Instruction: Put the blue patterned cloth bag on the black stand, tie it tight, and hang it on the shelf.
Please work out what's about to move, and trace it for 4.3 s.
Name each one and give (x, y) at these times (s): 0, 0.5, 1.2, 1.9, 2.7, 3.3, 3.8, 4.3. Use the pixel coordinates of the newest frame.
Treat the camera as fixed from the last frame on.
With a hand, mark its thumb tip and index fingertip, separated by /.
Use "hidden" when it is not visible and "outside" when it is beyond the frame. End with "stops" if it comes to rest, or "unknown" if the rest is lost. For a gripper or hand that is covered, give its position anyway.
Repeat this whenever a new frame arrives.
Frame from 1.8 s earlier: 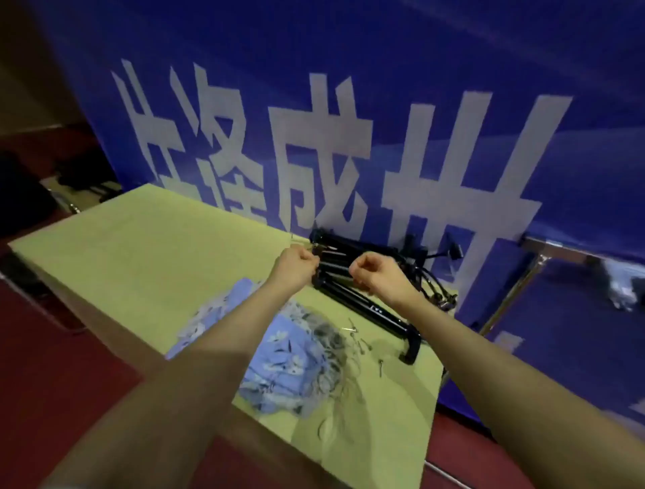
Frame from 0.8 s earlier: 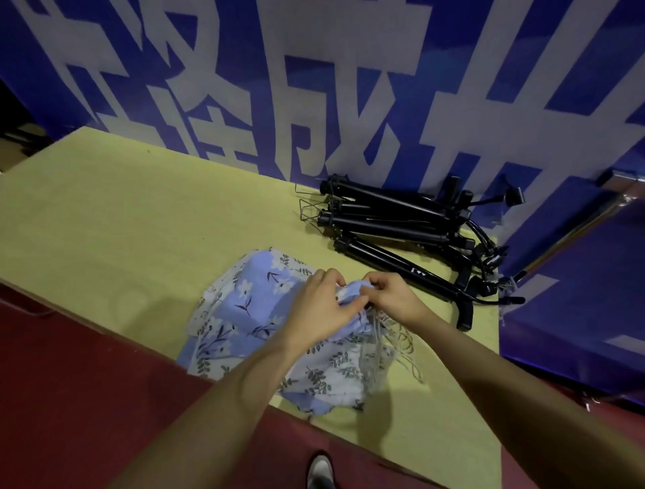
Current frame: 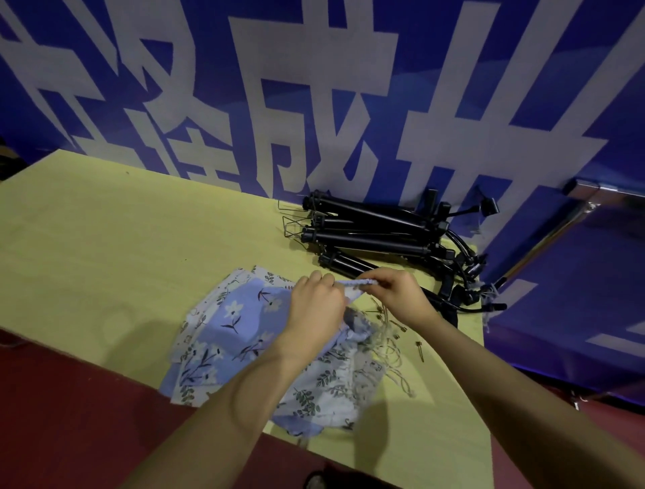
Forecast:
blue floral drawstring bag: (254, 325) (254, 329) (249, 323) (241, 318) (252, 306) (259, 300) (277, 323) (279, 324)
black hand pump (stand): (373, 214) (373, 214) (373, 214) (373, 214) (370, 212) (392, 200) (411, 278) (381, 268)
left hand: (338, 305)/(330, 296) (334, 312)/(330, 263) (318, 319)/(322, 257) (317, 288)/(309, 238) (332, 248)/(319, 212) (337, 264)/(318, 217) (307, 287)/(306, 221) (308, 287)/(330, 233)
right hand: (364, 284)/(357, 282) (406, 319)/(401, 320) (348, 298)/(345, 297) (360, 254)/(353, 245) (388, 225)/(383, 205) (394, 218)/(404, 194) (415, 295)/(413, 259) (397, 283)/(382, 257)

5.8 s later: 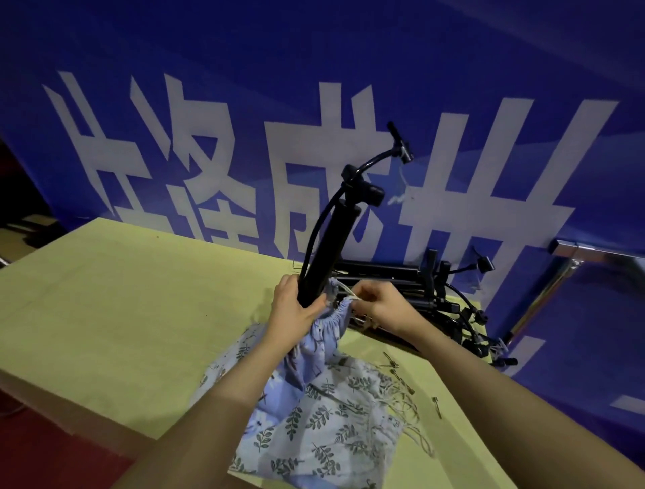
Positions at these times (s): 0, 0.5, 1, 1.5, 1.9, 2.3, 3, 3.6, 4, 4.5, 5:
blue floral drawstring bag: (297, 368) (304, 367) (295, 375) (290, 371) (297, 363) (304, 315) (331, 324) (334, 324) (421, 331) (597, 451) (622, 479)
black hand pump (stand): (328, 252) (334, 255) (328, 278) (315, 284) (324, 268) (325, 236) (323, 240) (336, 240) (433, 231) (612, 327) outside
left hand: (323, 293)/(308, 292) (326, 296)/(309, 292) (315, 298)/(306, 258) (325, 253)/(331, 258) (336, 263)/(330, 260) (340, 234)/(333, 223) (361, 236)/(351, 240) (380, 249)/(357, 238) (530, 233)/(478, 210) outside outside
right hand: (351, 304)/(352, 306) (370, 226)/(349, 235) (329, 270)/(330, 274) (345, 274)/(336, 272) (353, 265)/(357, 274) (355, 190)/(351, 193) (358, 191)/(369, 211) (404, 166)/(404, 195) (615, 114)/(588, 155) outside outside

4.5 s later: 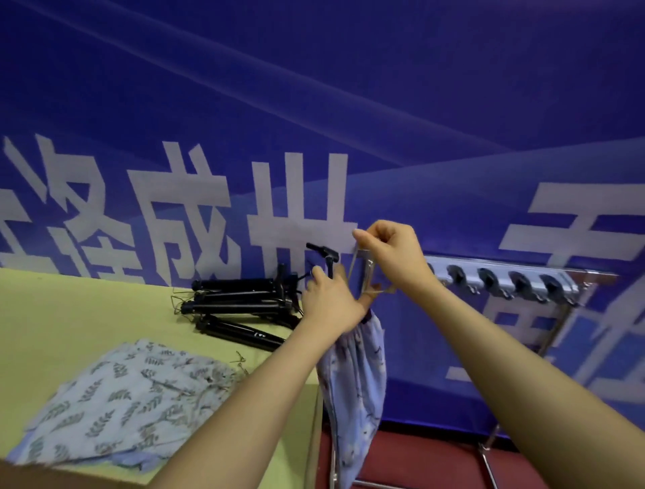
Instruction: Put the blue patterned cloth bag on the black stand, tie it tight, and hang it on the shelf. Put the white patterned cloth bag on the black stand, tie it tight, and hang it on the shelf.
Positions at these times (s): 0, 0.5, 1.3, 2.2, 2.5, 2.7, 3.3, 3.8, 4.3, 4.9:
blue floral drawstring bag: (355, 388) (398, 415) (380, 406) (393, 373) (388, 372) stops
white leaf-print drawstring bag: (126, 403) (126, 403) (126, 403) (126, 403) (126, 403) (126, 403) (126, 403) (127, 416) (125, 403) (141, 396)
black hand pump (stand): (333, 292) (394, 384) (392, 372) (399, 350) stops
left hand: (378, 287)/(341, 274) (400, 328)/(400, 329) (398, 304)/(399, 314) (401, 292)/(403, 291) (375, 297)/(377, 299) (343, 310)/(347, 313) (202, 367)/(206, 364) (207, 390)/(193, 374) (177, 349)/(184, 339) (187, 357)/(200, 311)
right hand: (356, 230)/(366, 252) (400, 310)/(411, 319) (416, 301)/(414, 309) (421, 287)/(420, 294) (397, 295)/(399, 301) (364, 311)/(364, 315) (240, 363)/(236, 364) (212, 371)/(205, 371) (207, 334)/(206, 336) (247, 334)/(252, 335)

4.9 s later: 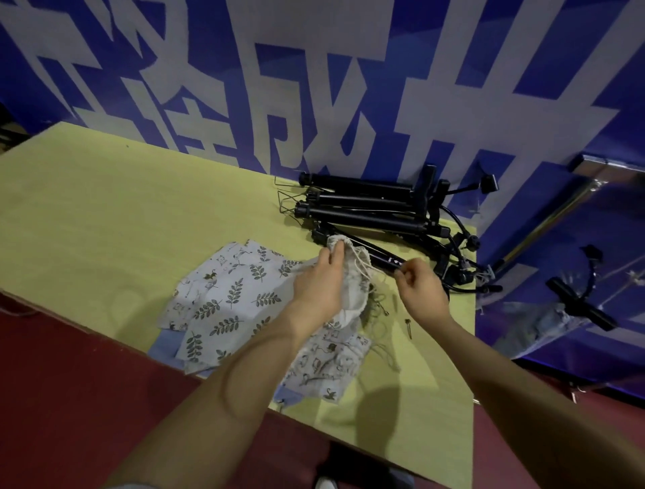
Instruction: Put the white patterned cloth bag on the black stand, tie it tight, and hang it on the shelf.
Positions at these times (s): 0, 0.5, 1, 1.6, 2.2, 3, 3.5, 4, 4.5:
white leaf-print drawstring bag: (257, 302) (256, 307) (249, 299) (247, 301) (244, 303) (251, 290) (253, 287) (248, 285) (251, 294)
black hand pump (stand): (365, 220) (365, 220) (365, 220) (369, 219) (366, 224) (411, 226) (431, 283) (414, 262) (401, 231)
small metal inflation needle: (408, 328) (380, 304) (346, 275) hidden hidden hidden hidden hidden hidden
left hand: (326, 290)/(340, 231) (336, 290)/(353, 247) (330, 284)/(340, 231) (326, 232)/(324, 202) (328, 233)/(322, 206) (331, 253)/(323, 206) (335, 285)/(340, 224) (327, 273)/(345, 218) (370, 252)/(351, 223)
right hand: (396, 268)/(400, 269) (408, 319)/(409, 322) (344, 276)/(341, 274) (379, 223)/(381, 202) (371, 229)/(377, 206) (404, 241)/(410, 214) (439, 291)/(428, 270) (431, 269)/(415, 245) (394, 240)/(381, 218)

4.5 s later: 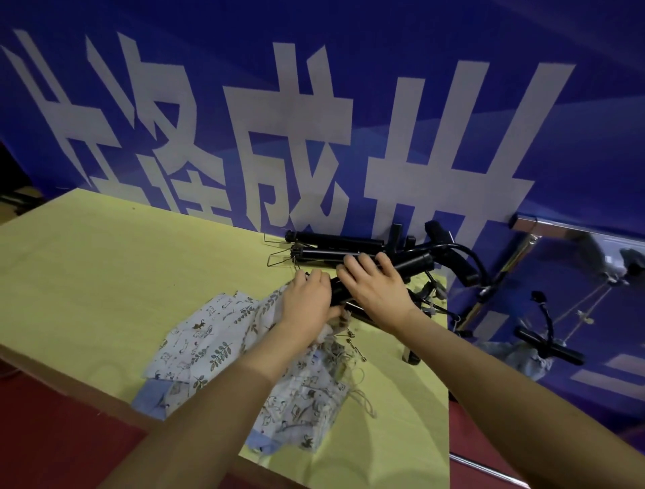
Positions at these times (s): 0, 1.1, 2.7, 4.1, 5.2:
white leaf-print drawstring bag: (237, 343) (240, 351) (274, 348) (288, 302) (606, 394)
black hand pump (stand): (368, 280) (316, 250) (299, 263) (306, 240) outside
left hand: (340, 299)/(324, 273) (312, 287)/(289, 287) (276, 294)/(304, 234) (285, 222)/(301, 204) outside
right hand: (360, 288)/(348, 269) (342, 259)/(328, 260) (293, 281)/(300, 263) (357, 109)/(342, 119) outside

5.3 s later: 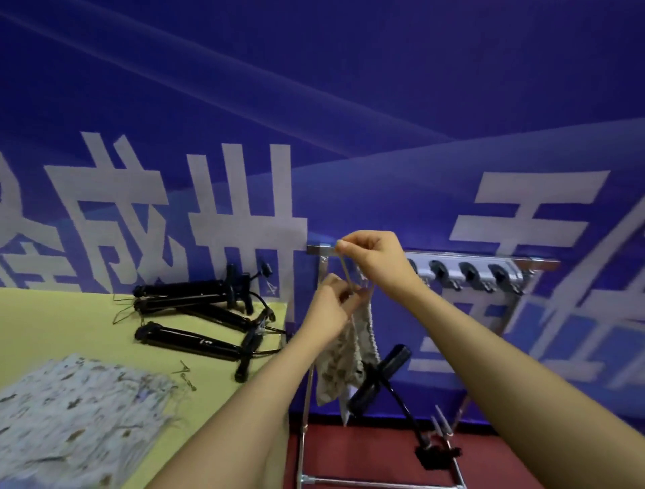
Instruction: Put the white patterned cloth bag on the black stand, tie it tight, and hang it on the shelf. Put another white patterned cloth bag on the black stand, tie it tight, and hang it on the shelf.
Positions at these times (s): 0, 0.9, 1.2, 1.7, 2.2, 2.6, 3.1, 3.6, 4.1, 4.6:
white leaf-print drawstring bag: (345, 358) (377, 434) (368, 438) (394, 409) (410, 378) (387, 356) (381, 358) (381, 358) (381, 358) hidden
white cartoon-print drawstring bag: (76, 418) (76, 418) (76, 418) (76, 418) (76, 418) (76, 418) (76, 418) (76, 418) (76, 418) (50, 416)
black hand pump (stand): (373, 381) (394, 402) (402, 419) (418, 412) (390, 365) (375, 354) (382, 358) stops
left hand: (364, 291)/(362, 299) (403, 356)/(386, 376) (402, 352)/(398, 369) (403, 341)/(403, 350) (396, 291)/(400, 301) (385, 287)/(391, 296) (371, 298)/(378, 298) (276, 318)/(285, 319) (146, 367)/(156, 364) (139, 395)/(118, 388)
right hand: (341, 244)/(339, 253) (408, 270)/(401, 278) (403, 298)/(398, 306) (412, 313)/(409, 322) (405, 285)/(405, 291) (398, 285)/(398, 288) (387, 305)/(393, 312) (304, 323)/(301, 328) (195, 364)/(189, 369) (147, 383)/(137, 377)

